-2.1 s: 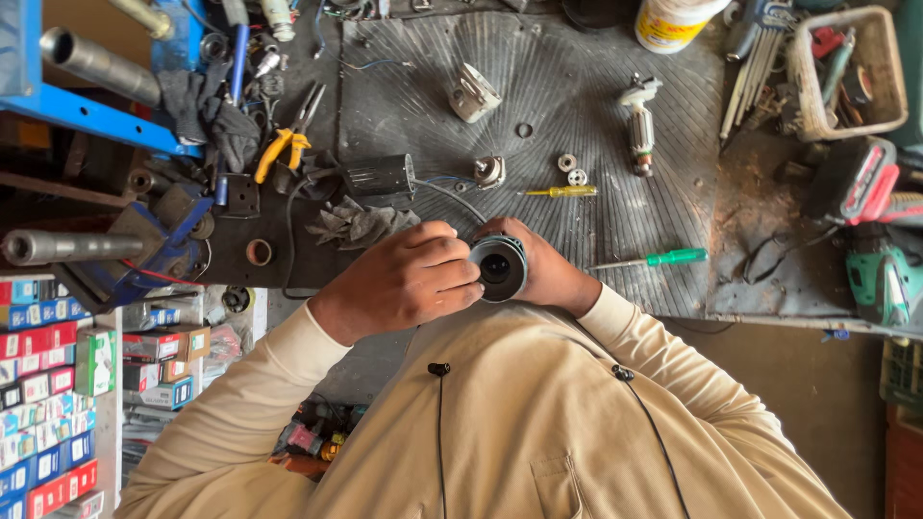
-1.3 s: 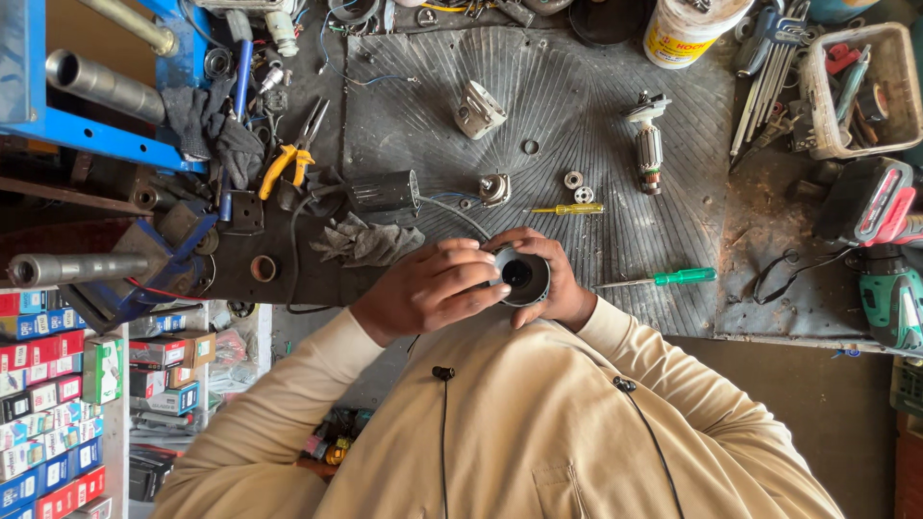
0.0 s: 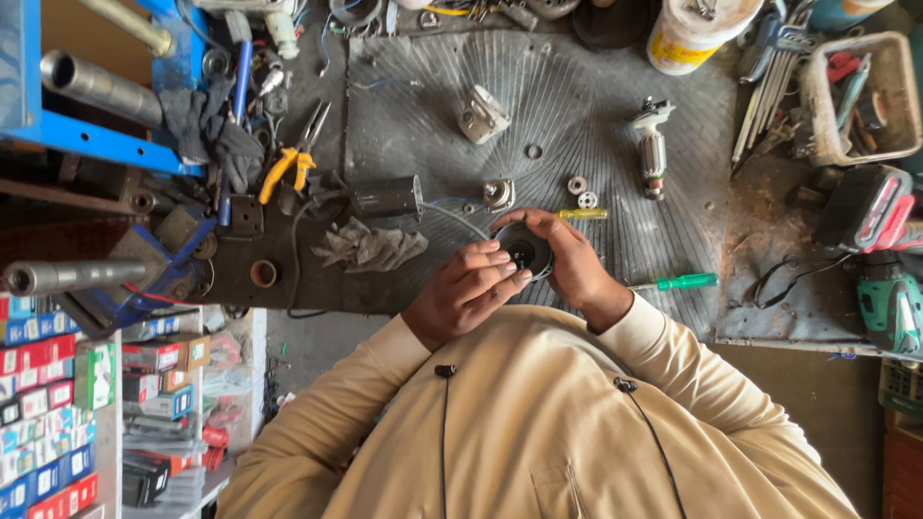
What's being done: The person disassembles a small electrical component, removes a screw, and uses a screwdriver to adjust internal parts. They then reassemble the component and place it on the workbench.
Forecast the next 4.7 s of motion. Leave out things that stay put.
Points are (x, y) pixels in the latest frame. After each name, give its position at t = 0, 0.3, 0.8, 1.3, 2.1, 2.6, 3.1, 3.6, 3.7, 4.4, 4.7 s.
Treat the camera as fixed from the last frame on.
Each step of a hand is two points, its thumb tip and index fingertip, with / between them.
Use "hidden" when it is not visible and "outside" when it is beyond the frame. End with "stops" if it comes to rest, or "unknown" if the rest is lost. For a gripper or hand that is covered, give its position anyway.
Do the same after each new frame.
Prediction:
teal angle grinder motor body: (524, 252) (528, 275) (501, 265) (526, 275) (526, 282) (519, 282) (518, 284) (514, 291) (517, 288) (529, 264) (529, 255)
motor armature with fan and bearing plate: (652, 147) (652, 147) (646, 130) (657, 148) (569, 286) (544, 292) (541, 299) (539, 310) (540, 302) (536, 258) (546, 226)
left hand: (520, 286)/(532, 273) (507, 299)/(510, 278) (535, 295)/(502, 218) (537, 303)/(527, 230) (544, 312)/(538, 235) (541, 298)/(532, 244) (545, 319)/(530, 250) (539, 311)/(532, 257) (540, 308)/(528, 250) (521, 298)/(498, 232) (530, 266)/(545, 232)
right hand: (538, 218)/(505, 225) (527, 231)/(507, 231) (610, 130)/(677, 113) (621, 163)/(685, 111) (572, 333)/(565, 239) (501, 319)/(548, 246) (520, 331)/(543, 255) (508, 333)/(532, 273) (508, 323)/(531, 262) (527, 301)/(536, 216) (548, 263)/(546, 193)

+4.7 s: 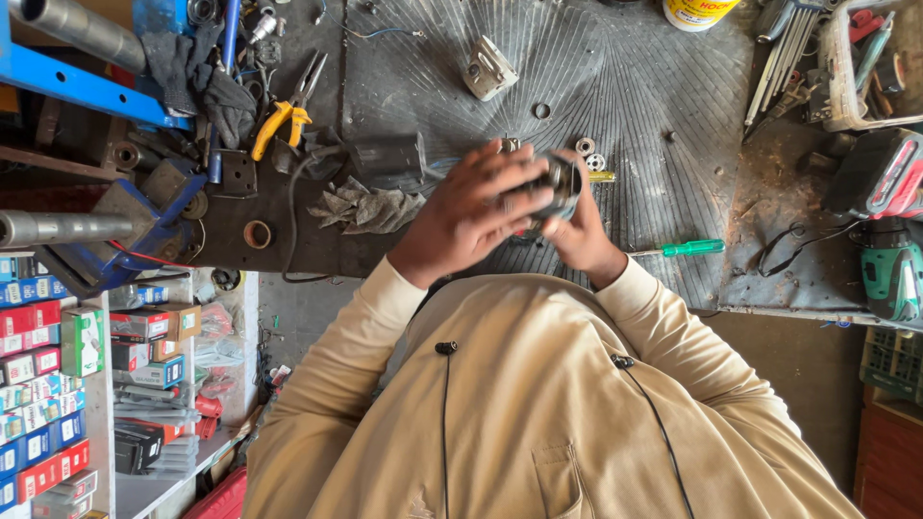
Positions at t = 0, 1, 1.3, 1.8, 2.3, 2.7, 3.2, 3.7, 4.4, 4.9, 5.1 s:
teal angle grinder motor body: (534, 219) (543, 236) (546, 257) (546, 246) (554, 262) (564, 253) (549, 264) (558, 258) (555, 253) (549, 257) (549, 266)
motor armature with fan and bearing plate: (557, 183) (555, 164) (562, 190) (554, 230) (558, 255) (575, 243) (555, 259) (561, 248) (559, 247) (552, 256) (552, 266)
small dark ring: (541, 110) (541, 110) (541, 110) (541, 110) (541, 110) (546, 123) (553, 140) hidden hidden hidden hidden
left hand: (535, 229)/(553, 193) (544, 202)/(557, 159) (544, 241)/(559, 207) (545, 262)/(545, 199) (537, 267)/(546, 229) (541, 102)/(536, 114) (569, 150)/(560, 148) (536, 259)/(549, 248) (545, 258)/(529, 195) (545, 266)/(526, 198) (542, 266)/(525, 202)
right hand: (552, 228)/(551, 157) (597, 157)/(540, 158) (597, 210)/(554, 173) (567, 272)/(561, 195) (564, 289)/(564, 230) (581, 281)/(586, 219) (558, 295)/(563, 231) (553, 286)/(563, 223) (571, 263)/(570, 222) (570, 267)/(548, 222) (571, 268)/(547, 233)

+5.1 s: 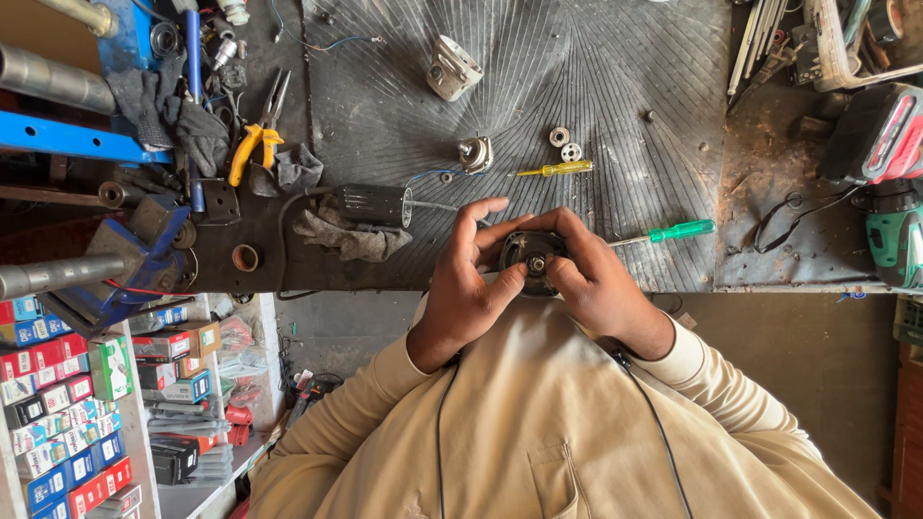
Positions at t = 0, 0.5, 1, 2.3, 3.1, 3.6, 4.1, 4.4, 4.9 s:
teal angle grinder motor body: (532, 264) (529, 279) (520, 263) (507, 253) (501, 245) (498, 256) (494, 258) (508, 248) (491, 246)
motor armature with fan and bearing plate: (535, 264) (528, 269) (520, 260) (514, 250) hidden hidden hidden hidden hidden
silver gear head housing: (454, 68) (454, 68) (454, 68) (444, 71) (523, 241) (519, 257) (519, 256) (507, 214) (471, 214)
left hand: (525, 265)/(502, 201) (515, 266)/(504, 198) (507, 272)/(498, 205) (518, 303)/(519, 213) (526, 301)/(517, 209) (532, 299)/(524, 211) (532, 307)/(520, 206) (494, 254)/(509, 177) (497, 198)/(486, 191)
right hand: (555, 264)/(528, 230) (542, 269)/(518, 243) (547, 275)/(514, 222) (459, 73)/(420, 51) (529, 296)/(532, 195) (521, 304)/(533, 225) (517, 302)/(530, 221) (500, 278)/(529, 172) (477, 268)/(486, 216)

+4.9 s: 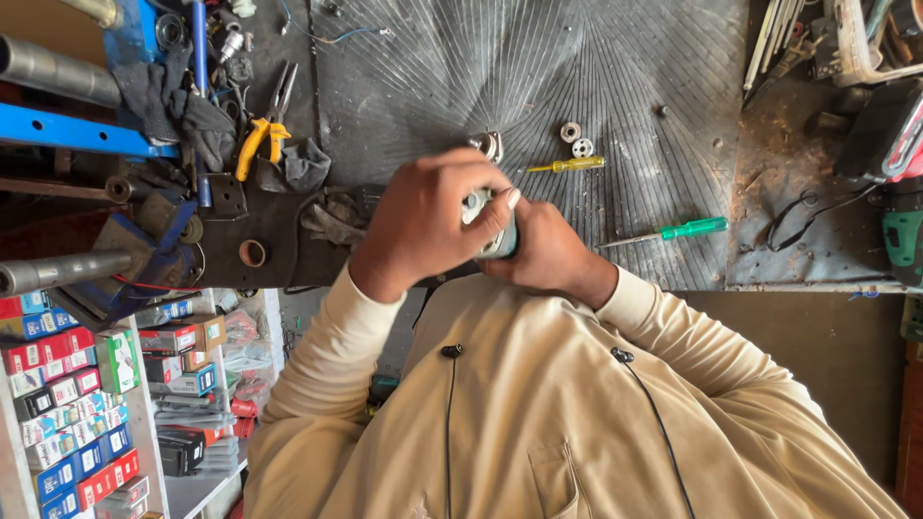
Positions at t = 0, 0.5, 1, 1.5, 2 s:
teal angle grinder motor body: (499, 242) (507, 263) (512, 243) (505, 242) (516, 236)
silver gear head housing: (482, 211) (494, 244) (525, 246) (542, 252) (561, 238)
black plastic rear cover: (369, 199) (369, 199) (369, 199) (369, 199) (314, 155)
left hand: (508, 195)/(496, 187) (510, 212)/(492, 222) (476, 271)/(500, 170) (528, 270)/(527, 209) (513, 267)/(520, 209)
right hand: (484, 264)/(494, 212) (487, 281)/(491, 224) (510, 293)/(497, 217) (577, 299)/(569, 173) (615, 214)/(565, 163)

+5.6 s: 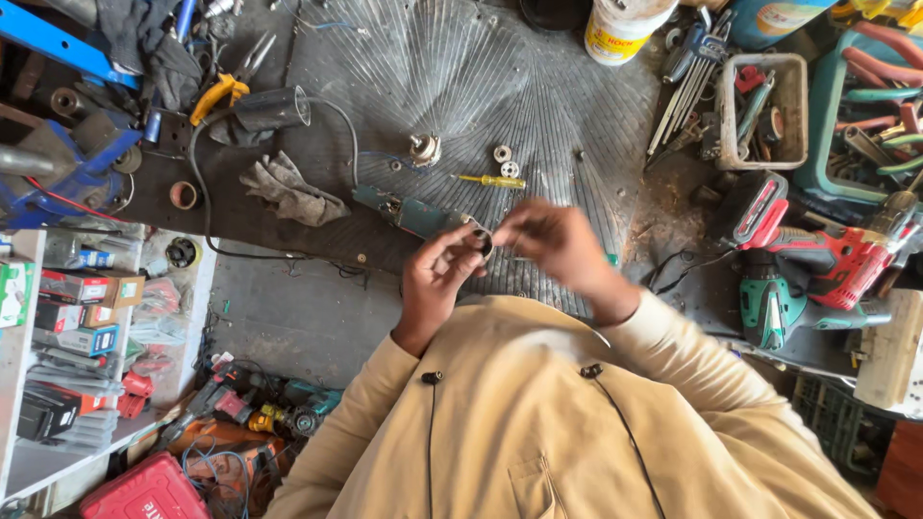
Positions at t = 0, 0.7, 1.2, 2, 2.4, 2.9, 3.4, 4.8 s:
green-handled screwdriver: (610, 259) (610, 259) (610, 259) (558, 270) (554, 273) (549, 280) (539, 265) (533, 251)
small metal screw: (480, 229) (440, 237) (442, 241) (491, 247) (486, 248) (487, 242) (482, 242) hidden
left hand: (472, 255)/(473, 231) (442, 242)/(443, 232) (435, 244)/(437, 236) (478, 246)/(484, 239) (477, 248)/(484, 244) (485, 245)/(496, 240) (484, 250)/(497, 243) (472, 235)/(476, 214)
right hand: (512, 232)/(510, 230) (646, 18)/(647, 29) (594, 103)/(606, 95) (563, 288)/(568, 270) (559, 291)/(561, 270) (552, 297)/(554, 285) (544, 284)/(547, 271) (543, 272)/(554, 259)

